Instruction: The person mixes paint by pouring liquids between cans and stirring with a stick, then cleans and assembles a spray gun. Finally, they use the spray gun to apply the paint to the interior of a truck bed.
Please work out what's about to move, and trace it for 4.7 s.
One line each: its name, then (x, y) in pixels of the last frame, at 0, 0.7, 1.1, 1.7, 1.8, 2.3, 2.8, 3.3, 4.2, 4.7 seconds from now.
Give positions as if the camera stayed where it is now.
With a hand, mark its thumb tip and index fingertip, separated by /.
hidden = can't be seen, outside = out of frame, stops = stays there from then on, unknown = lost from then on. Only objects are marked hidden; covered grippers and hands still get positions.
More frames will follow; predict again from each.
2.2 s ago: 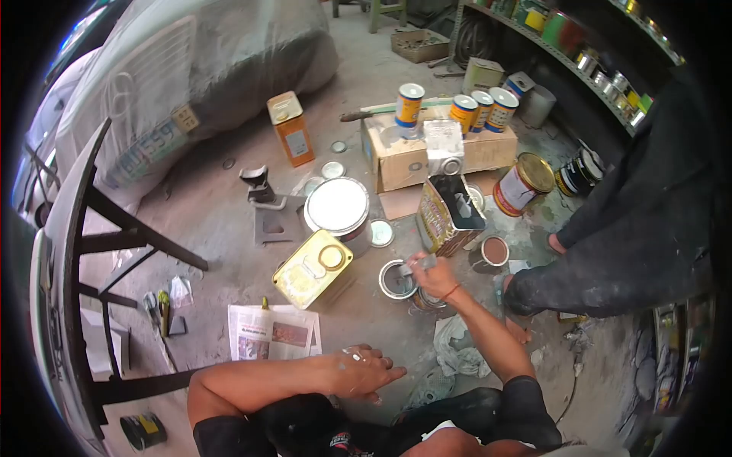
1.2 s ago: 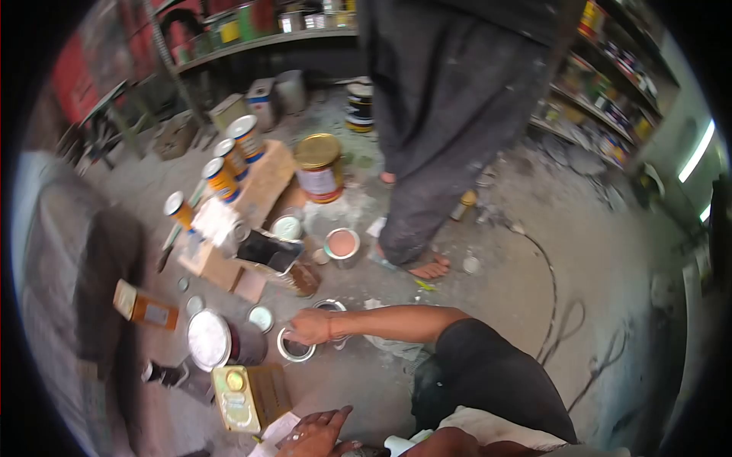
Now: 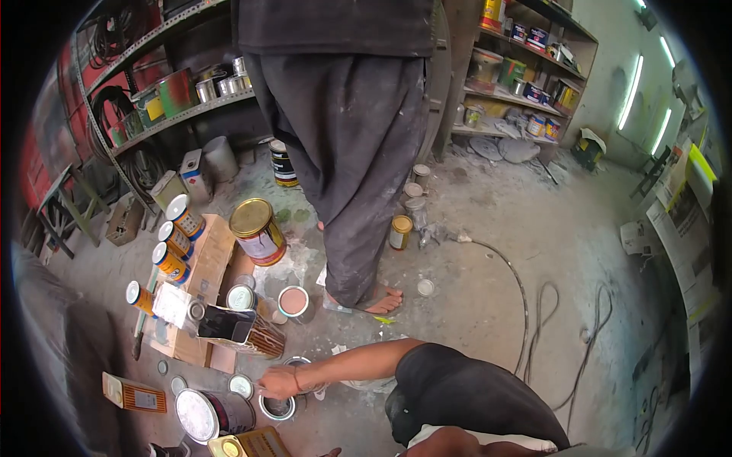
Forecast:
flat metal stirring stick: (260, 386) (263, 390) (265, 392) (266, 393) (264, 390) (266, 397) (263, 397) (271, 401) (285, 347) (292, 366)

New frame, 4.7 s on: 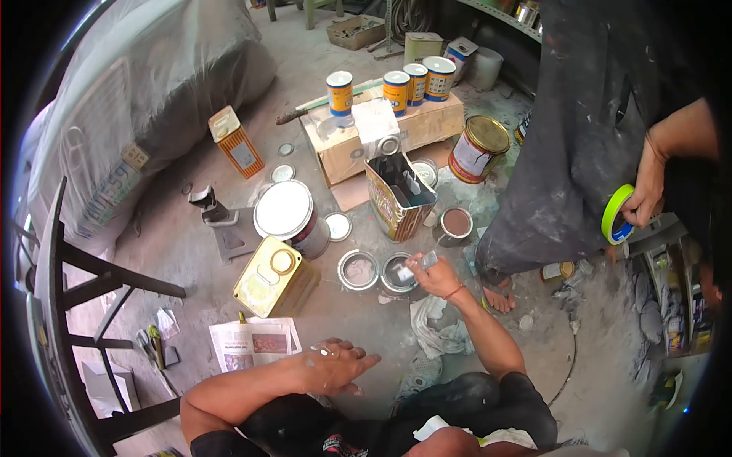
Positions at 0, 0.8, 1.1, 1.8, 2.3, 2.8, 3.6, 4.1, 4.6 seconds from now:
flat metal stirring stick: (417, 266) (428, 253) (426, 252) (418, 262) (425, 255) (423, 256) (425, 258) (422, 264) (420, 262)

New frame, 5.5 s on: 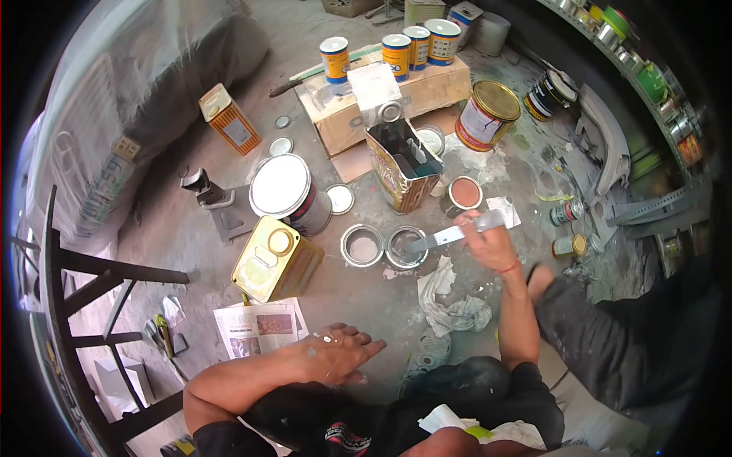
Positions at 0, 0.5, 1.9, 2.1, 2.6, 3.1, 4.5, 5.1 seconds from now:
flat metal stirring stick: (454, 233) (471, 230) (384, 223) (396, 231) stops
crumpled white rag: (450, 303) (450, 303) (450, 303) (450, 303) (447, 305) (479, 302) (463, 321) (463, 321)
grey rectangular scraper sheet: hidden hidden (488, 231) (488, 231) (488, 231) (488, 231) (526, 247) (501, 237)
left hand: (362, 380)/(380, 341) (357, 382)/(376, 343) (348, 390)/(366, 353) (349, 389)/(367, 350) (364, 376)/(381, 340) (493, 310)/(484, 290) (487, 230)/(477, 216) (475, 227)/(472, 215)
right hand: (459, 221)/(457, 227) (491, 213)/(484, 221) (372, 235)/(385, 223) (407, 238)/(432, 197) (455, 333)/(452, 318) (496, 275)/(475, 287) (523, 261)/(532, 259) (509, 250)/(510, 254)

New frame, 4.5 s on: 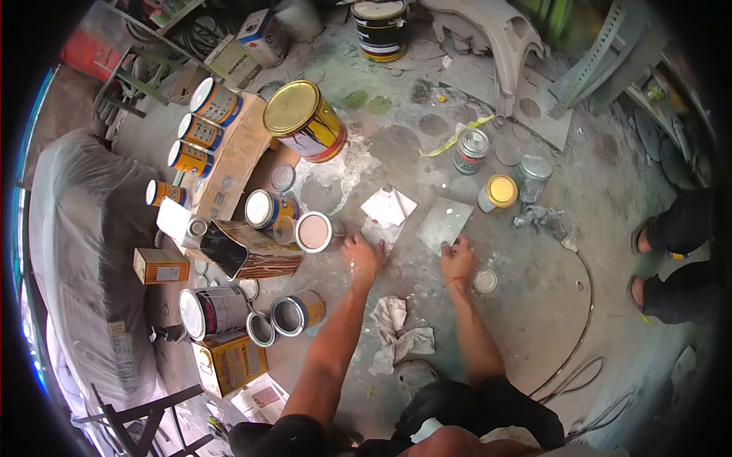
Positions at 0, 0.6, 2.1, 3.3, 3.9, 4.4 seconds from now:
metal spray gun with cup: (534, 199) (534, 199) (356, 356) (380, 336) (359, 351) (328, 356)
round white spray gun cup lid: (536, 167) (536, 167) (333, 351) (336, 353) (387, 315) (386, 322)
grey rectangular scraper sheet: (444, 224) (403, 234) (376, 239) stops
left hand: (377, 240)/(359, 232) (364, 244)/(356, 233) (346, 373)/(308, 354) (350, 371)/(326, 350) (331, 385)/(300, 355) (316, 375)/(289, 356)
right hand: (444, 245)/(457, 234) (411, 250)/(420, 249) (336, 376)/(319, 347) (320, 379)/(310, 370) (385, 288)/(369, 305) (341, 334)/(341, 300)

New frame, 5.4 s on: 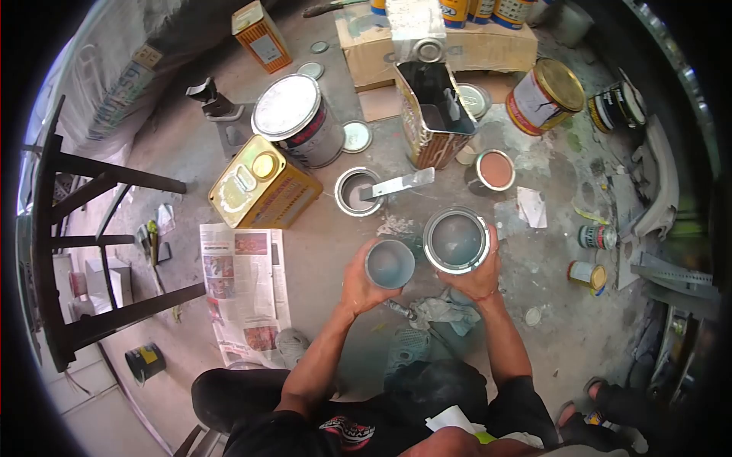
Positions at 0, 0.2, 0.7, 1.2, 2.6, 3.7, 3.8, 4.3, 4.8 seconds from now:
open blue and yellow can of grey paint: (457, 241) (475, 252) (457, 280) (459, 297) (472, 289) (482, 225) stops
metal spray gun with cup: (390, 271) (407, 270) (412, 284) (416, 292) (418, 289) (400, 279) (400, 277) (404, 279) (419, 298)
round white spray gun cup lid: (462, 295) (462, 295) (462, 295) (462, 295) (462, 295) (462, 295) (462, 295) (482, 308) (419, 290)
left hand: (401, 282)/(379, 240) (417, 288)/(399, 237) (420, 303)/(404, 248) (425, 309)/(409, 256) (427, 308)/(411, 255) (417, 292)/(396, 248) (417, 291)/(396, 249) (423, 292)/(399, 248) (423, 302)/(408, 259)
right hand: (436, 265)/(484, 217) (456, 276)/(509, 225) (466, 303)/(489, 247) (481, 320)/(479, 265) (483, 314)/(467, 266) (458, 239)/(510, 223) (461, 245)/(511, 224) (466, 301)/(492, 295) (408, 309)/(427, 280)

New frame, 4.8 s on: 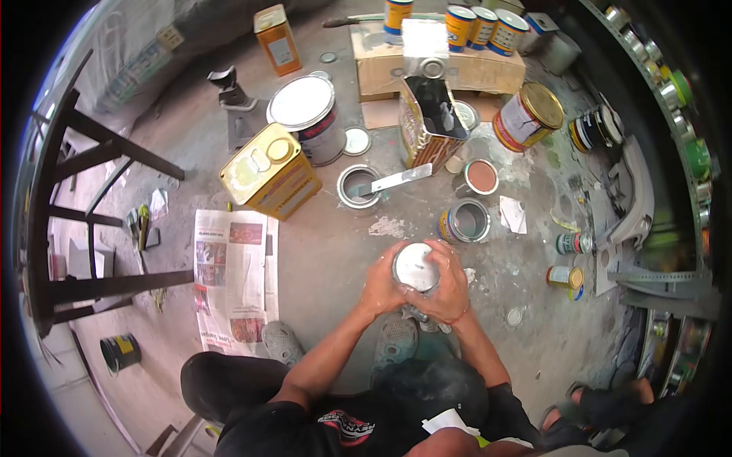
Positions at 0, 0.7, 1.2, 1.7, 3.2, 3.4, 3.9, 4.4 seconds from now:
metal spray gun with cup: (414, 280) (405, 276) (396, 270) (387, 262) (386, 251) (388, 248) (400, 246) (397, 241)
round white spray gun cup lid: (416, 267) (409, 254) (399, 245) (410, 229) (413, 215) (419, 215) (438, 222) (436, 216)
left hand: (417, 284)/(405, 243) (413, 285)/(397, 227) (405, 281)/(385, 226) (386, 311)/(394, 308) (393, 312)/(400, 305) stops
right hand: (407, 285)/(426, 255) (422, 317)/(429, 262) (380, 299)/(384, 293) (371, 285)/(374, 280) (372, 276)/(377, 273) (374, 277)/(374, 279) (392, 277)/(383, 275) (403, 268)/(383, 275)

